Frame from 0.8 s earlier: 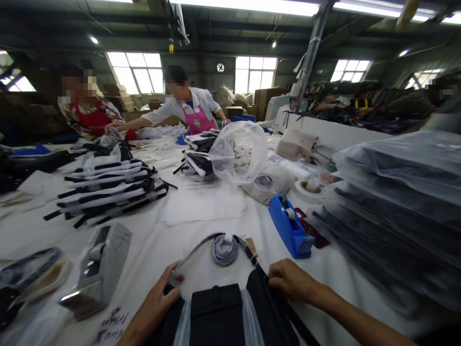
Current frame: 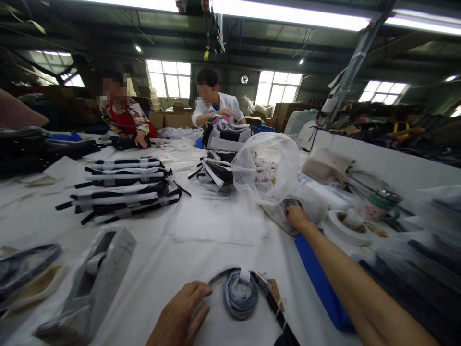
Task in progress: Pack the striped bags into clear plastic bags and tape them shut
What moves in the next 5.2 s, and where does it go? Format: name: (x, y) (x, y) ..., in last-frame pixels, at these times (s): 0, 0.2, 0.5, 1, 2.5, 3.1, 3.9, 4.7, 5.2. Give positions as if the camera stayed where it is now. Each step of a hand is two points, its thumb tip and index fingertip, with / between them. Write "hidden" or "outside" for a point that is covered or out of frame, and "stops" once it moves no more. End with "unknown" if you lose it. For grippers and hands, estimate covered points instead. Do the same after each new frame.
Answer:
small clear plastic sleeve: hidden hidden (293, 206) (267, 253) outside outside outside hidden hidden
left hand: (207, 307)/(214, 295) (204, 305)/(212, 295) (207, 308)/(216, 298) (248, 301)/(236, 247) outside outside outside (213, 307)/(216, 304) (208, 235)/(211, 236)
right hand: (289, 212)/(286, 213) (289, 211)/(287, 211) (297, 205)/(297, 206) (284, 248)/(289, 243) outside outside outside (295, 206)/(291, 203) (291, 219)/(293, 219)

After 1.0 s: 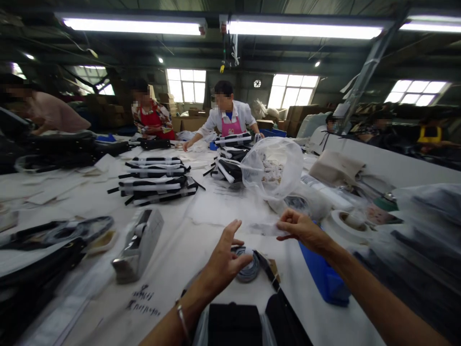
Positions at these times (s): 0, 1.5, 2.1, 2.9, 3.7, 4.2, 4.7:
small clear plastic sleeve: (265, 229) outside outside outside hidden hidden hidden
left hand: (249, 257)/(241, 223) outside outside outside (223, 261)/(226, 261) (219, 221)/(221, 222) (227, 224)/(224, 221)
right hand: (278, 223)/(283, 223) outside outside (219, 339)/outside (294, 199)/(292, 197) (292, 213)/(294, 214) (238, 223)/(240, 217)

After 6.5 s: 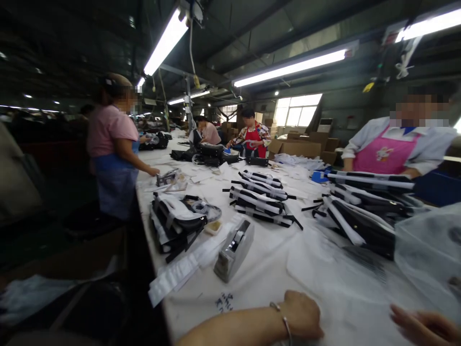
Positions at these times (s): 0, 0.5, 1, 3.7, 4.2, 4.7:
clear plastic bag with printed text: (339, 281) (337, 271) (367, 307) (326, 268) outside outside
left hand: (331, 343)/(322, 330) (335, 297)/(332, 296) (310, 306)/(307, 293) (296, 314)/(291, 295) (267, 300)/(263, 315) (233, 328)/(236, 324)

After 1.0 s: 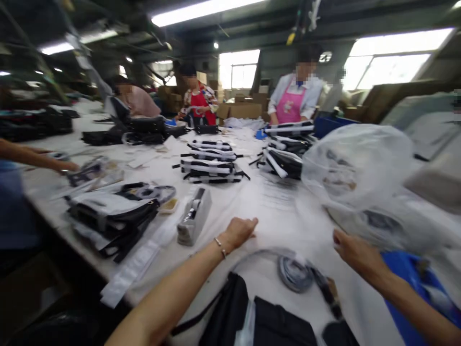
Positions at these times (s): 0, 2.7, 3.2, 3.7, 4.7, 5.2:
clear plastic bag with printed text: (288, 216) (265, 203) (273, 250) (269, 281) (286, 307) outside
left hand: (257, 232)/(255, 225) (249, 242)/(246, 231) (227, 244)/(226, 255) (203, 277)/(205, 273) (209, 332)/(214, 341) outside

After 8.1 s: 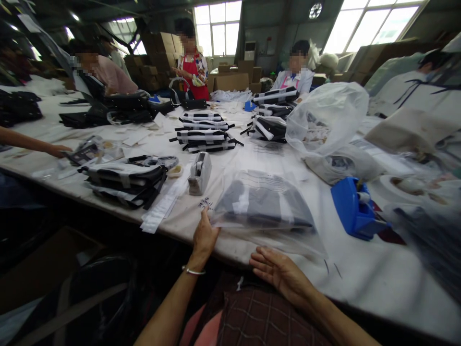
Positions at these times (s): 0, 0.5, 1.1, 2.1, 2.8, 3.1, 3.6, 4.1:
clear plastic bag with printed text: (263, 210) (264, 207) (264, 208) (264, 207) (265, 204) (266, 202) (264, 201) (266, 198)
left hand: (219, 223)/(210, 208) (210, 228)/(207, 223) (245, 220)/(256, 213) (263, 250)/(264, 234) (265, 230)/(264, 233) (270, 233)/(268, 234) (225, 222)/(228, 224) (222, 211)/(220, 211)
right hand: (261, 251)/(258, 253) (263, 229)/(267, 234) (313, 246)/(319, 229) (313, 243)/(322, 241) (319, 245)/(326, 232) (286, 233)/(284, 237) (316, 240)/(311, 239) (320, 226)/(321, 227)

